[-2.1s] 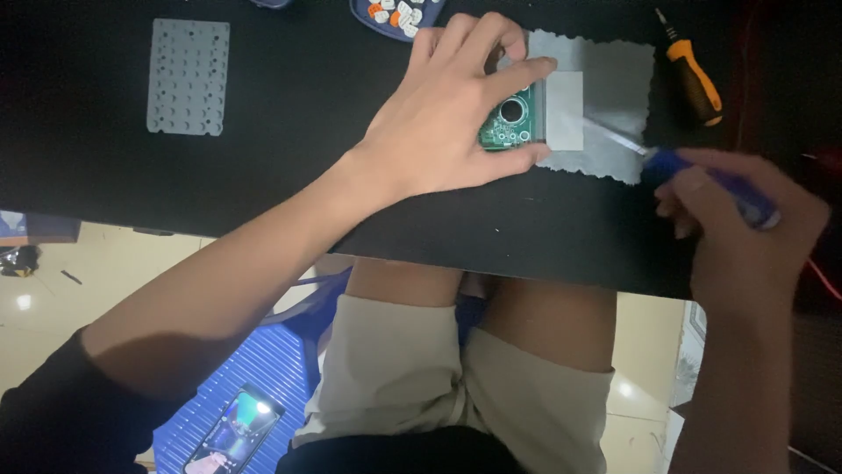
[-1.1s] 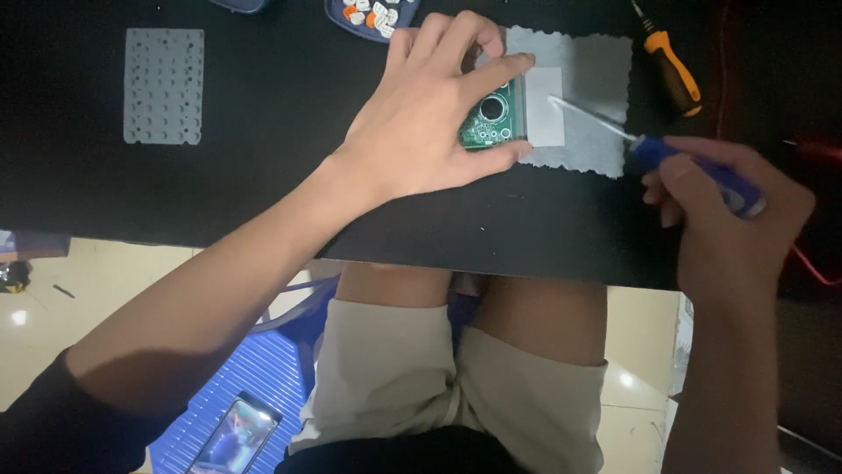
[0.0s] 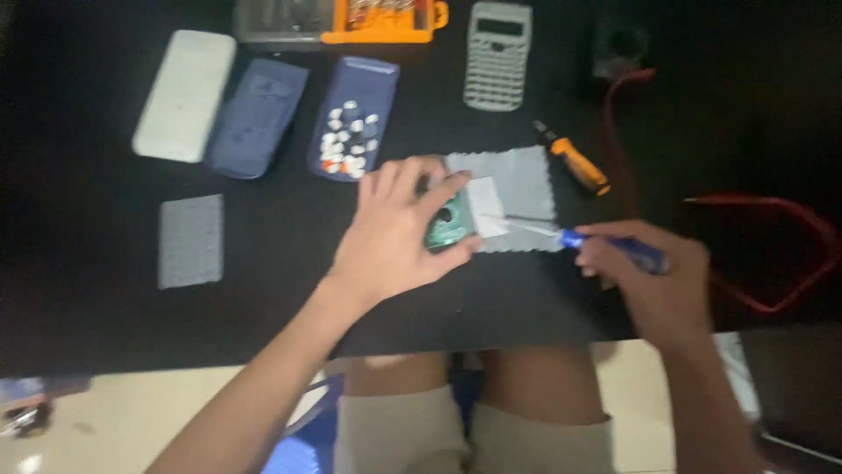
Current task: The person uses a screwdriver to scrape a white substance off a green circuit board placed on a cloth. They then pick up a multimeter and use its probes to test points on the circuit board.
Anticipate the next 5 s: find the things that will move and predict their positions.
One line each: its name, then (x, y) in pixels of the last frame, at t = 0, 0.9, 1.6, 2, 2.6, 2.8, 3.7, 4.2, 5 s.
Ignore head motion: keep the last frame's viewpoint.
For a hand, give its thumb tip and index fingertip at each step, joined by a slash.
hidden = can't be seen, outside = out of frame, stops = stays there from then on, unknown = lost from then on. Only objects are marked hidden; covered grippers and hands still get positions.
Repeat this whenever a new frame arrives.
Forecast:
left hand: (475, 242)/(465, 180) (482, 243)/(469, 182) (473, 260)/(465, 199) (316, 444)/(315, 438) (305, 450)/(284, 444) (295, 454)/(279, 450) (464, 260)/(450, 199) (486, 242)/(467, 183) (484, 240)/(466, 177)
right hand: (584, 243)/(580, 229) (587, 245)/(576, 232) (583, 247)/(577, 234) (591, 241)/(583, 230) (599, 240)/(598, 224) (596, 234)/(593, 224) (592, 249)/(582, 235) (591, 256)/(581, 237) (588, 255)/(577, 241)

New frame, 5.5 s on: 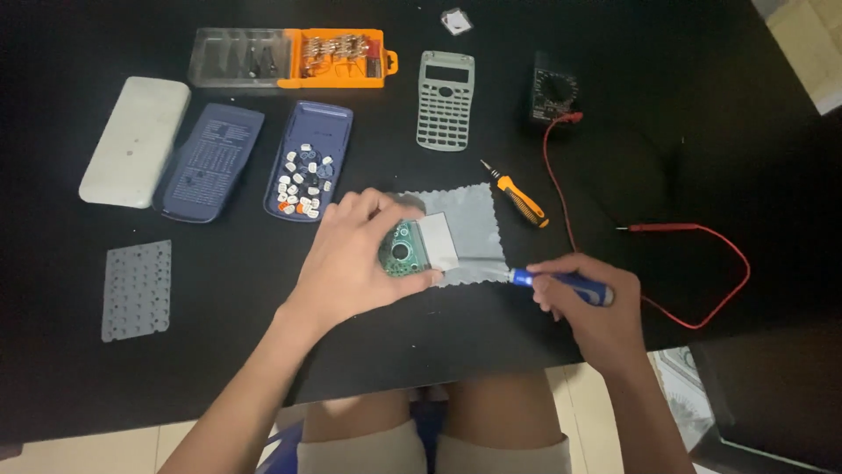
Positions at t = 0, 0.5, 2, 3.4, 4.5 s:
blue-handled screwdriver: (529, 279) (532, 277) (564, 259) (531, 259) (532, 258)
left hand: (435, 278)/(419, 220) (436, 278)/(421, 218) (440, 275)/(419, 211) (448, 277)/(434, 215) (451, 281)/(439, 215)
right hand: (537, 279)/(530, 268) (545, 276)/(534, 268) (572, 260)/(564, 252) (541, 279)/(527, 259) (537, 278)/(531, 253)

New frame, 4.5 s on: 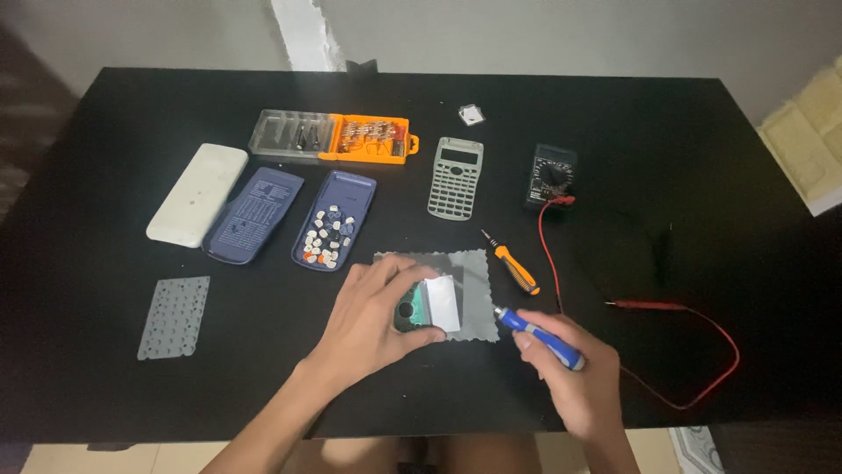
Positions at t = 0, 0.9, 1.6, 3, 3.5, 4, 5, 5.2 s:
blue-handled screwdriver: (516, 323) (511, 329) (514, 337) (565, 286) (511, 281) (507, 273) (498, 276) (490, 324)
green circuit board with display: (412, 308) (408, 307) (410, 309) (381, 295) (391, 318) (346, 323) (317, 345) (294, 354)
gray cleaning cloth: (439, 295) (439, 295) (439, 295) (401, 294) (427, 305) (448, 317) (418, 333) (412, 334)
left hand: (441, 337)/(434, 276) (439, 335)/(431, 276) (440, 337)/(431, 275) (385, 258)/(397, 250) (382, 261)/(421, 267) (319, 278)/(381, 277) (295, 293)/(355, 302) (272, 305)/(335, 306)
right hand: (519, 342)/(515, 318) (515, 345)/(510, 327) (525, 346)/(517, 328) (560, 311)/(539, 309) (509, 310)/(493, 299) (496, 296)/(487, 313) (472, 313)/(481, 309) (458, 361)/(458, 339)

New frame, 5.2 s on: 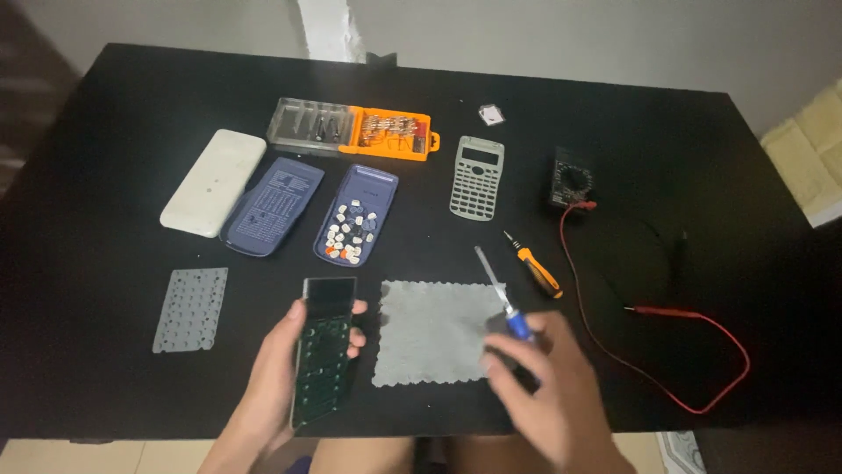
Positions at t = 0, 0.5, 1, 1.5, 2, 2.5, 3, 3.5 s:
blue-handled screwdriver: (517, 324) (393, 338) (529, 321) (440, 275) (599, 319) (604, 318) (606, 318) (611, 305)
green circuit board with display: (324, 350) (194, 372) (240, 349) (369, 332) (432, 334) (445, 296) (462, 315) (452, 324)
gray cleaning cloth: (438, 332) (438, 328) (403, 323) (408, 341) (482, 336) stops
left hand: (303, 300)/(362, 303) (138, 320)/(218, 290) (179, 302)/(277, 283) (365, 287)/(392, 283) (398, 280)/(472, 293) (457, 295)/(469, 258) (492, 351)/(491, 279) (454, 367)/(447, 290)
right hand: (485, 360)/(485, 338) (370, 366)/(378, 364) (488, 324)/(484, 318) (436, 313)/(418, 293) (553, 334)/(545, 319) (583, 335)/(571, 317) (586, 333)/(573, 318) (580, 331)/(576, 303)

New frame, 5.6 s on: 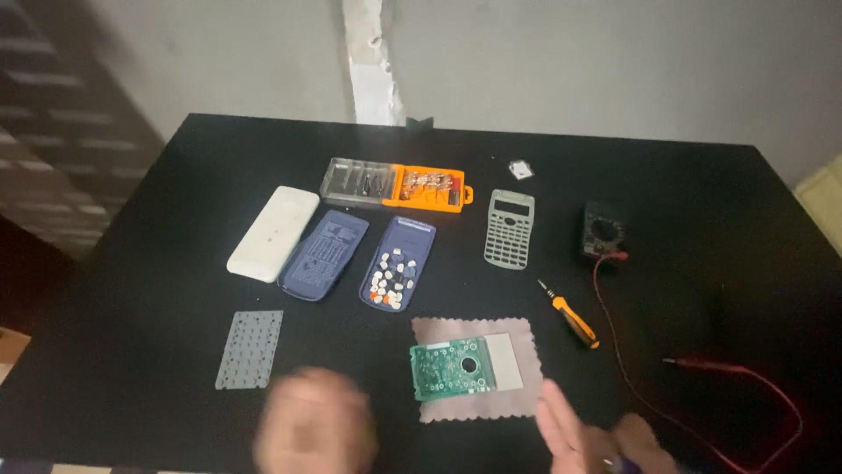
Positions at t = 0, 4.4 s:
blue-handled screwdriver: (618, 465) (547, 421)
left hand: (294, 403)/(318, 415) (417, 173)/(415, 173)
right hand: (616, 418)/(555, 431) (589, 404)/(578, 423)

